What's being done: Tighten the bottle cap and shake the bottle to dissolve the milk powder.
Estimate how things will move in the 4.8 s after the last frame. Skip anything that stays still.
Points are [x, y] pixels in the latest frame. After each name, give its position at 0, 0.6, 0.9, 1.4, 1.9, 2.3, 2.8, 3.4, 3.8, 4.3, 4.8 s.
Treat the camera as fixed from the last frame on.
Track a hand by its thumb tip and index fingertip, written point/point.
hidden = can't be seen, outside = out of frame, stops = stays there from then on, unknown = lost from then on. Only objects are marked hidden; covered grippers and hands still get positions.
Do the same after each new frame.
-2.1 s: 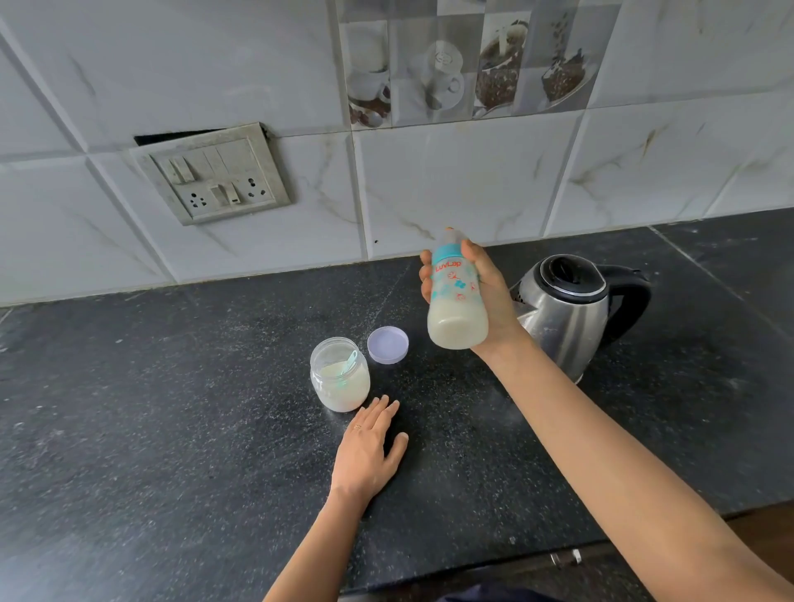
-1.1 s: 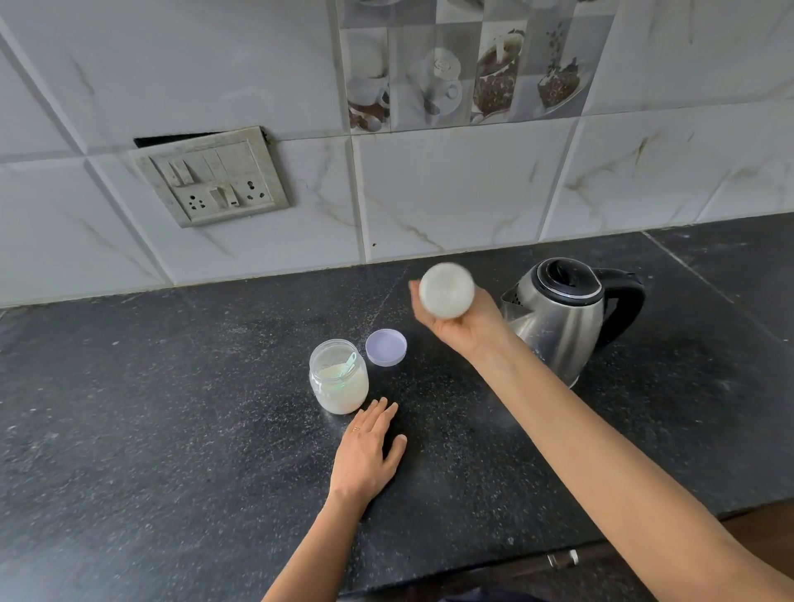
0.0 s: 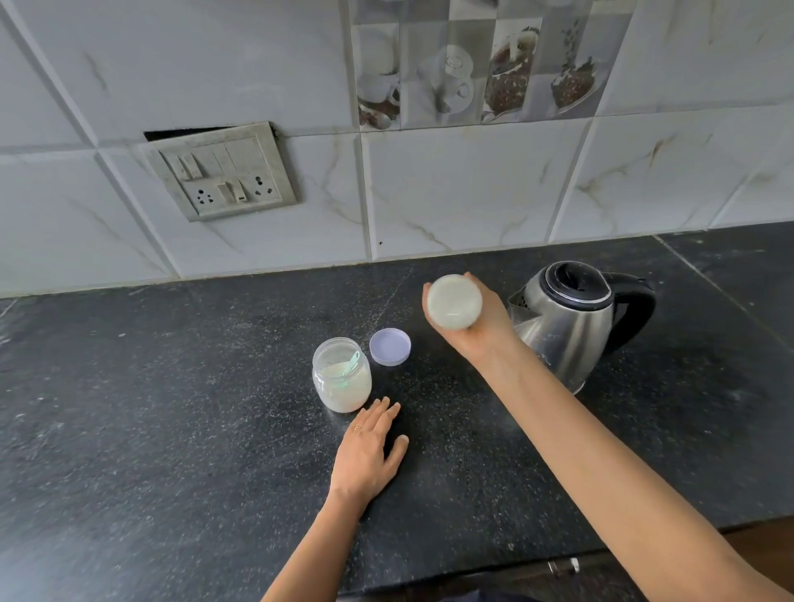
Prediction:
right hand: [453, 268]/[437, 282] [456, 251]/[436, 264] [456, 253]/[431, 266] [466, 256]/[443, 268] [448, 246]/[433, 256] [455, 249]/[432, 262] [463, 251]/[443, 265] [454, 260]/[440, 277] [468, 260]/[446, 278] [453, 260]/[426, 280] [442, 254]/[414, 252]

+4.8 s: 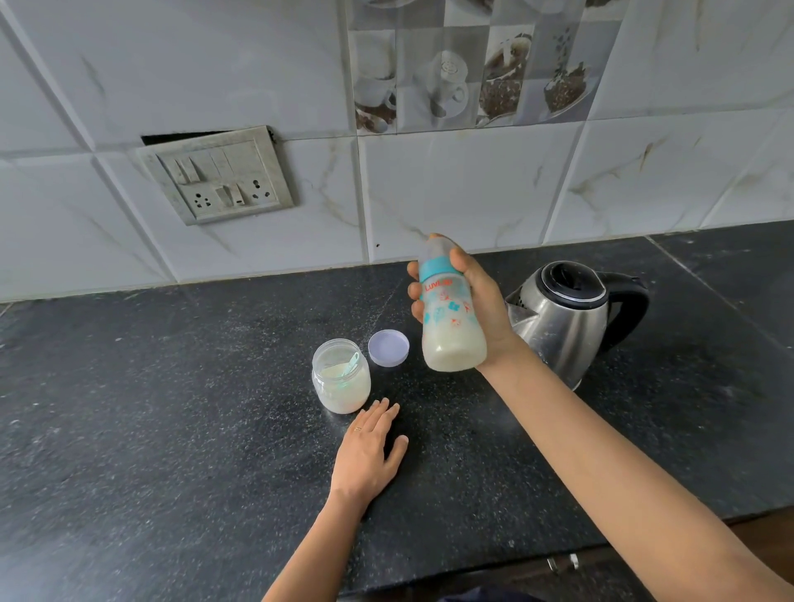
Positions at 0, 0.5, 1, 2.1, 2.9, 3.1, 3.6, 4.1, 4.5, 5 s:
baby bottle with teal collar: [448, 305] [453, 305] [454, 295] [454, 305] [443, 333] [448, 320] [455, 308] [445, 308] [453, 303] [456, 305]
right hand: [442, 253]/[413, 253] [457, 259]/[435, 275] [452, 253]/[442, 261] [446, 257]/[416, 262] [429, 281]/[398, 281] [437, 275]/[409, 284] [459, 257]/[429, 243] [450, 260]/[427, 241] [456, 250]/[435, 240] [456, 259]/[436, 255]

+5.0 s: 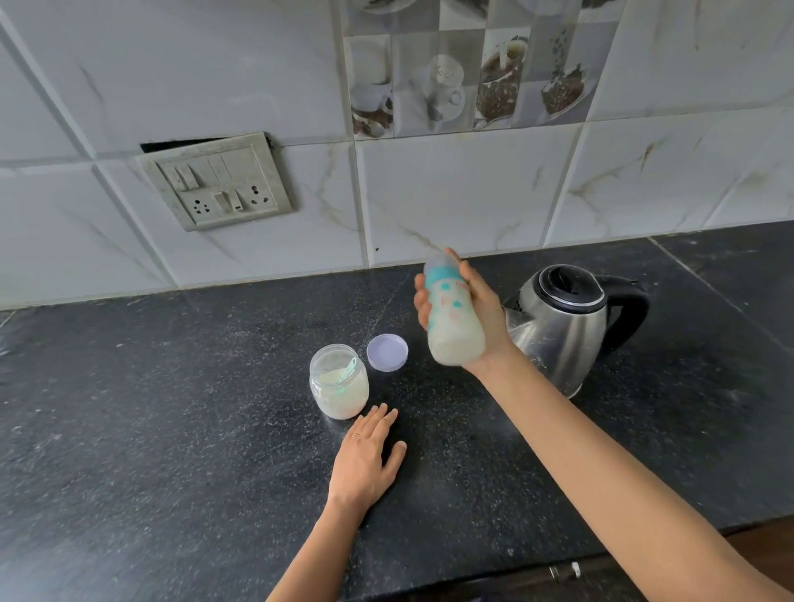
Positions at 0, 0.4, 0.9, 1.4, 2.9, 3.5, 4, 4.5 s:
baby bottle with teal collar: [452, 310] [441, 313] [465, 304] [451, 308] [456, 308] [450, 324] [457, 315] [455, 336]
right hand: [451, 265]/[431, 260] [447, 258]/[431, 250] [450, 249]/[424, 229] [452, 266]/[431, 270] [471, 255]/[450, 238] [440, 264]/[407, 260] [451, 264]/[414, 270] [448, 280]/[415, 281]

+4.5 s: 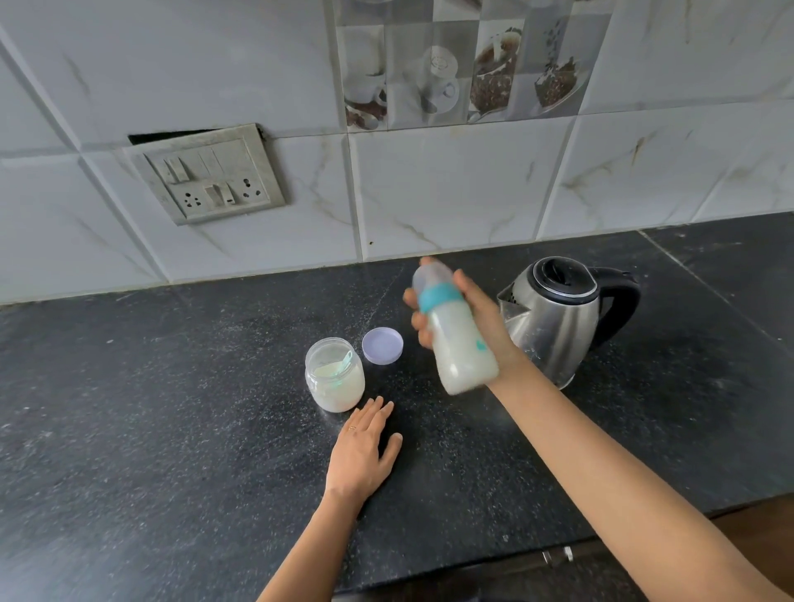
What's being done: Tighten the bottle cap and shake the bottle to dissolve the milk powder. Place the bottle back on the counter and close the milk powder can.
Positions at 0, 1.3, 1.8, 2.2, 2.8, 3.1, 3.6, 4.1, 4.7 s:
baby bottle with teal collar: [452, 328] [419, 352] [422, 371] stops
round lavender jar lid: [382, 345] [382, 345] [382, 345] [382, 345] [382, 345] [386, 341] [340, 331] [331, 355] [330, 352]
left hand: [398, 432]/[390, 401] [397, 431]/[389, 398] [397, 430]/[389, 397] [369, 412]/[340, 397] [357, 387]/[300, 362] [359, 386]/[310, 358] [355, 382]/[318, 348] stops
right hand: [445, 272]/[411, 274] [411, 350]/[417, 317] [414, 375]/[418, 335] [424, 305]/[422, 288] [394, 367]/[378, 319] [397, 362]/[380, 319] [363, 350]/[320, 321] [347, 366]/[304, 352] [343, 365]/[312, 341]

